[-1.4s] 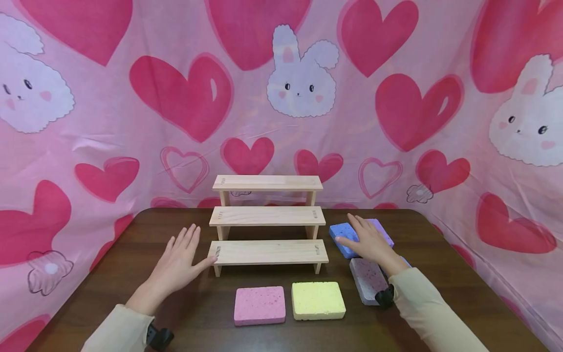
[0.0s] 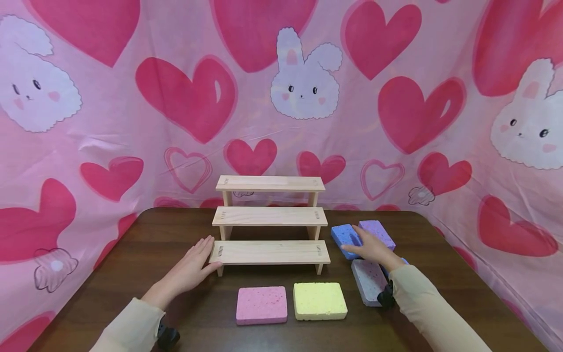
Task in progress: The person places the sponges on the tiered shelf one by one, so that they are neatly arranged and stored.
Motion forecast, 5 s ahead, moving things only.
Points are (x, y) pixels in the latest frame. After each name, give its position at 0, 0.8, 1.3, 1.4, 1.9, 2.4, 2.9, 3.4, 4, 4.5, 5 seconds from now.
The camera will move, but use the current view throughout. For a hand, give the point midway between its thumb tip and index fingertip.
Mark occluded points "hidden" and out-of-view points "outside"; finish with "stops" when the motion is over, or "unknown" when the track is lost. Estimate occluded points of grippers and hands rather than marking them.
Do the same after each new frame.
blue sponge: (347, 241) (347, 241) (348, 241) (347, 241) (349, 237) (353, 225) (359, 210) (358, 195) (344, 182) (323, 175) (303, 174)
right hand: (349, 238) (351, 248) (351, 249) (352, 249) (353, 245) (358, 230) (365, 215) (365, 199) (351, 186) (330, 180) (310, 180)

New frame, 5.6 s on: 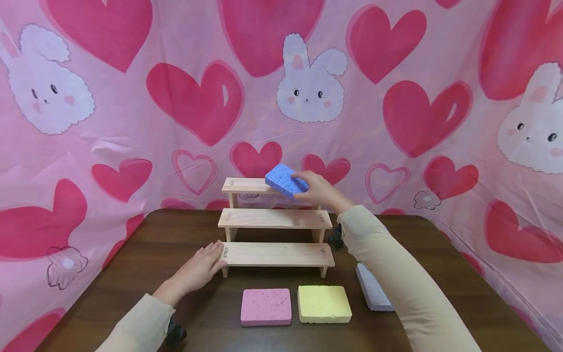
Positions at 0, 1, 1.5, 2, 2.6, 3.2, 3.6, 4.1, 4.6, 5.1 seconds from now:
blue sponge: (287, 181) (264, 185) (262, 185) (259, 182) stops
right hand: (292, 186) (270, 189) (268, 190) (271, 187) (269, 185) (269, 184) (272, 180) (284, 174) (300, 176) (322, 186)

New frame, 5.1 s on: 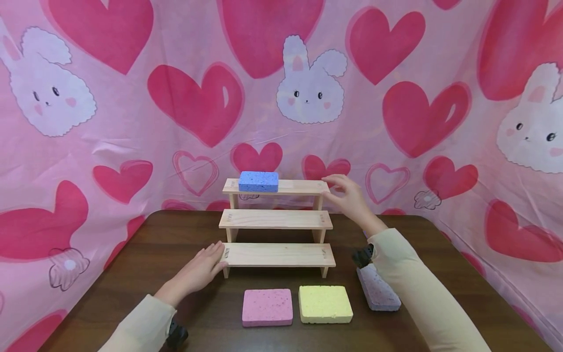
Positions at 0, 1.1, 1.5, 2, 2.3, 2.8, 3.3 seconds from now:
right hand: (322, 187) (361, 204) (372, 214) (377, 224) (379, 231) (382, 241) (382, 248)

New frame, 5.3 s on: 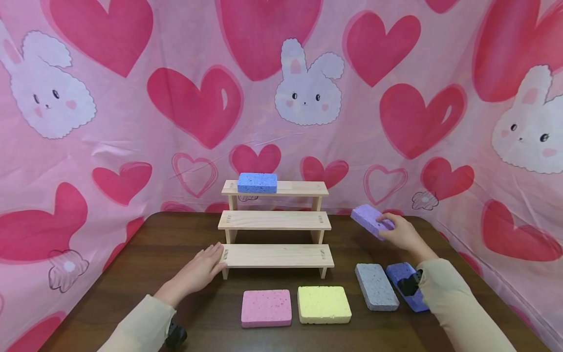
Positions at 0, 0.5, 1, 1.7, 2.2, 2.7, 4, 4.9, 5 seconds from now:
purple sponge: (373, 222) (367, 211) (354, 197) (334, 192) (321, 192) (314, 192) (303, 185) stops
right hand: (381, 228) (376, 218) (363, 205) (343, 200) (330, 200) (321, 200) (315, 190) stops

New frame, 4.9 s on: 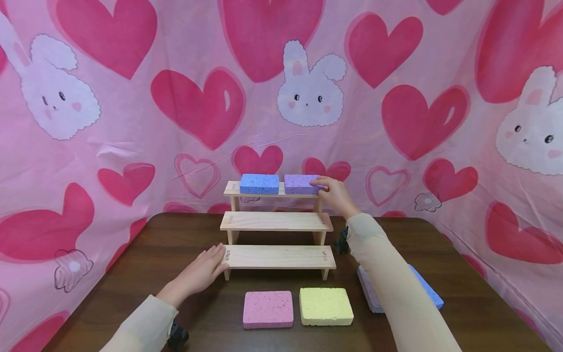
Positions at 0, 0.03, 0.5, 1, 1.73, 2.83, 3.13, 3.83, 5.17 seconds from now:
right hand: (316, 187) (316, 187) (315, 187) (316, 186) (316, 193) (297, 247) (292, 262) (282, 295) (275, 325)

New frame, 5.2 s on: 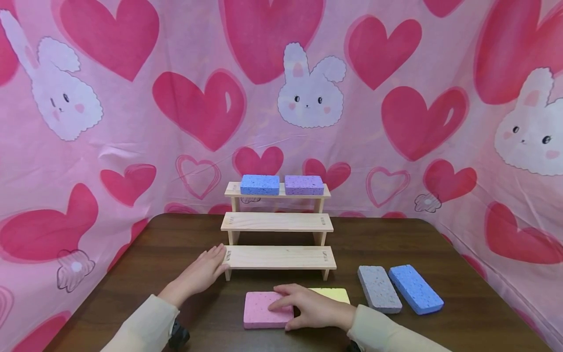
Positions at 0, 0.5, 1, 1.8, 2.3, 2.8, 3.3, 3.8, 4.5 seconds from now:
pink sponge: (268, 310) (269, 312) (268, 310) (268, 279) (267, 262) (269, 242) (268, 230) (264, 225) (262, 221)
right hand: (276, 325) (277, 325) (278, 320) (279, 290) (277, 271) (277, 253) (275, 239) (270, 234) (266, 229)

